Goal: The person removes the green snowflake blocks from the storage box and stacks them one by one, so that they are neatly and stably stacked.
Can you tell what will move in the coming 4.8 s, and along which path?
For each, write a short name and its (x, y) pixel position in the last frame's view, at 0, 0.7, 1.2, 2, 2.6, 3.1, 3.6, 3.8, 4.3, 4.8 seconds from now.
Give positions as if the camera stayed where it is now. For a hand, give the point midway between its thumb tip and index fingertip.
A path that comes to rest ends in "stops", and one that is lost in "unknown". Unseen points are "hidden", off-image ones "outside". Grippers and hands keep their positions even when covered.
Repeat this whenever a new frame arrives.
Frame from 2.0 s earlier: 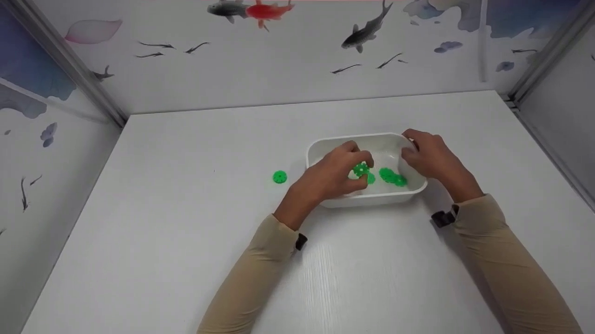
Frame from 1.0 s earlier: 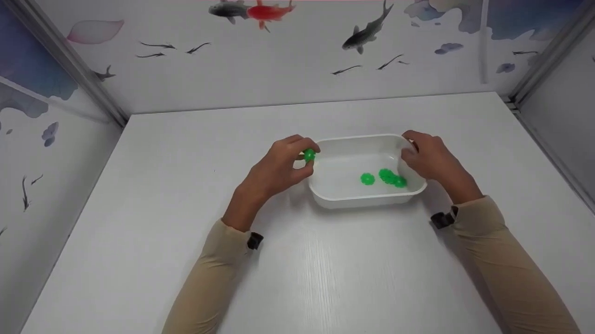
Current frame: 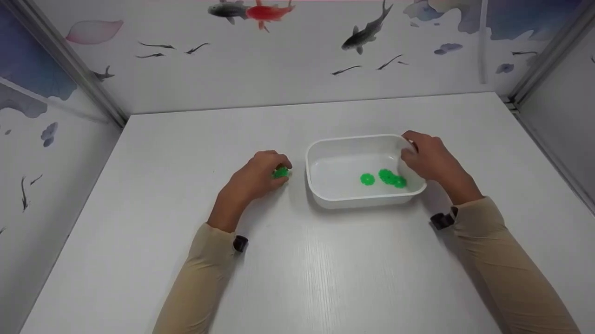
left hand: (294, 176) (291, 177) (291, 177) (295, 170) (323, 162) (351, 171) (375, 177) (380, 178) (374, 181) (372, 186)

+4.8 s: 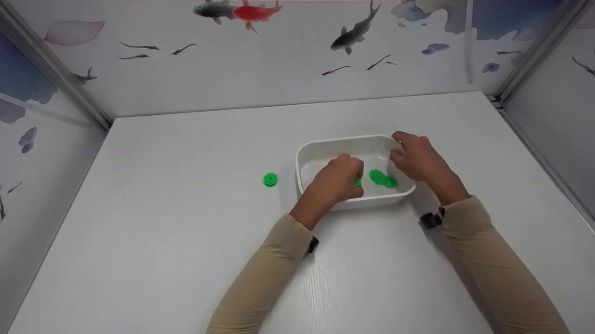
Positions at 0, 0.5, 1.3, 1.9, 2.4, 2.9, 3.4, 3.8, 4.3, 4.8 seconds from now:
green snowflake block: (358, 182) (360, 173) (341, 169) (311, 167) (294, 164) (267, 168) (269, 174) stops
left hand: (363, 186) (368, 174) (350, 172) (319, 170) (303, 167) (277, 169) (279, 177) stops

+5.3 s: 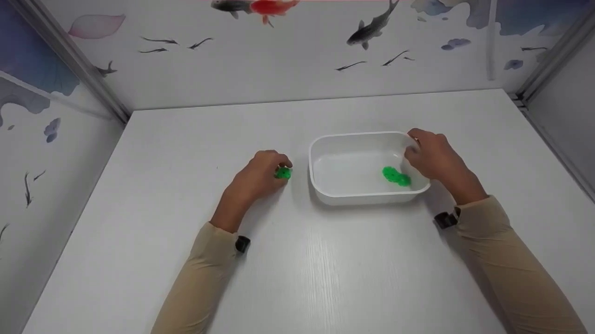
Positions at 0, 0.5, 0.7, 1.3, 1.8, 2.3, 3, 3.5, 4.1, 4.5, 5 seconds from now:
left hand: (294, 174) (295, 176) (295, 179) (296, 176) (303, 159) (330, 160) (381, 170) (398, 176) (397, 182) (393, 182) (391, 179)

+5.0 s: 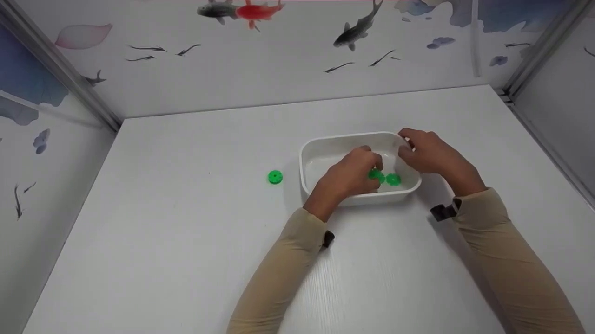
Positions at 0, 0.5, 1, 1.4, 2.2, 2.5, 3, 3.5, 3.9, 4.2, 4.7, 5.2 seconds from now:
green snowflake block: (375, 173) (370, 179) (369, 180) (370, 180) (364, 174) (357, 168) (318, 162) (285, 160) (274, 170) (275, 173) stops
left hand: (381, 178) (380, 182) (375, 184) (375, 182) (372, 178) (368, 172) (328, 167) (296, 164) (286, 173) (285, 176) (285, 178) (287, 172)

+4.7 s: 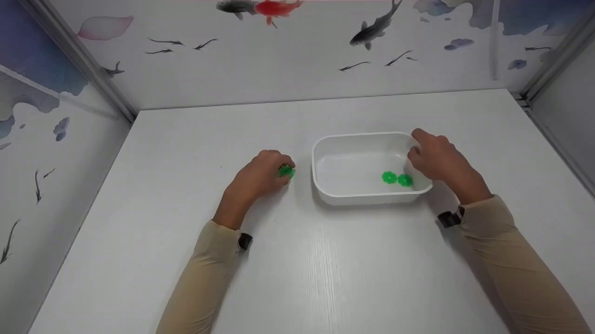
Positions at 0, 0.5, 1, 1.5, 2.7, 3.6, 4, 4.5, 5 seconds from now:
green snowflake block: (390, 177) (390, 177) (390, 177) (390, 177) (387, 176) (382, 168) (366, 162) (328, 158) (292, 156)
left hand: (296, 174) (298, 168) (338, 160) (384, 169) (391, 179) (391, 171) (378, 166) (340, 161) (305, 158)

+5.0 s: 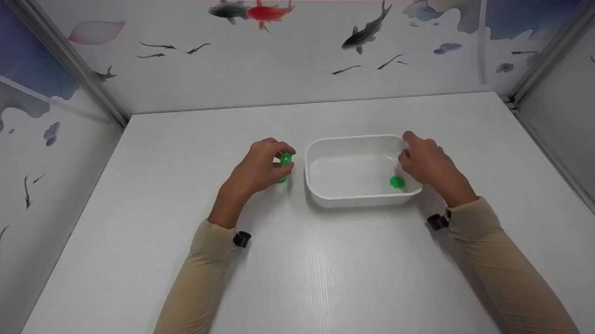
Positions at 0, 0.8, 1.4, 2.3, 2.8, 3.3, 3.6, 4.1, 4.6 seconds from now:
green snowflake block: (285, 159) (280, 171) stops
left hand: (298, 161) (291, 173) (290, 175) (294, 172) (327, 162) (379, 180) (402, 184) (403, 190) (400, 190)

